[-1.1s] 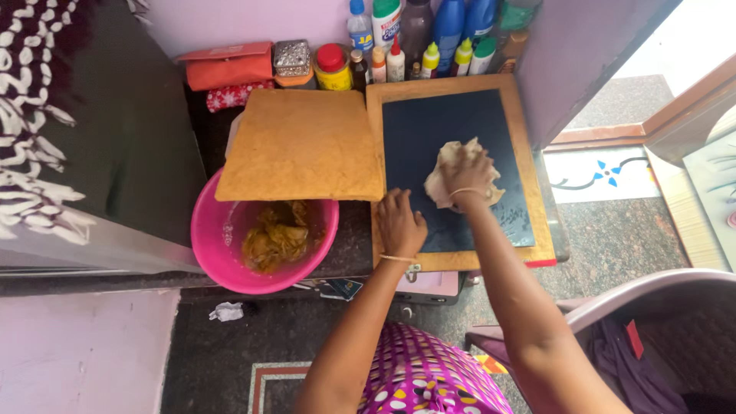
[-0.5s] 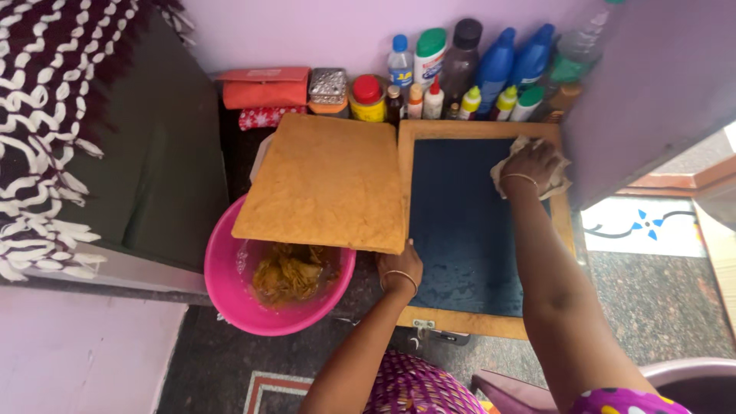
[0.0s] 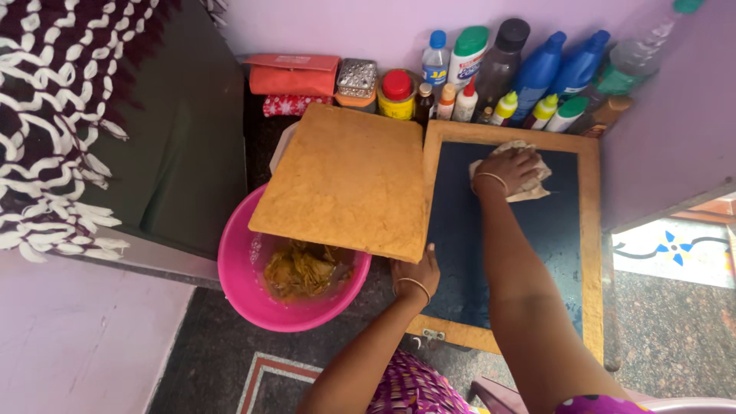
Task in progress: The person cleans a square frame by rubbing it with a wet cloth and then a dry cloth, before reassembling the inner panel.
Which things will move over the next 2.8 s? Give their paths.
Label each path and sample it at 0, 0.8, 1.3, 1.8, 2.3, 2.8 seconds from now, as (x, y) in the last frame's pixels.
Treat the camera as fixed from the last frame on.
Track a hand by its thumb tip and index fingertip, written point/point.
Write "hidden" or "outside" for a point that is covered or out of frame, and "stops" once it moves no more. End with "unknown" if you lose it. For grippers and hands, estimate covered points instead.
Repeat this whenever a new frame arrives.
crumpled beige cloth: (512, 171) (469, 182) (464, 267) (458, 304) (479, 255) (552, 230)
left hand: (431, 246)/(422, 248) (437, 243)/(415, 236) (432, 247)/(420, 233) (422, 245)/(412, 232) (429, 245)/(418, 234) (431, 260)/(427, 256)
right hand: (499, 155)/(522, 149) (444, 183)/(448, 170) (437, 275)/(435, 256) (459, 310)/(450, 281) (447, 250)/(451, 222) (537, 230)/(547, 209)

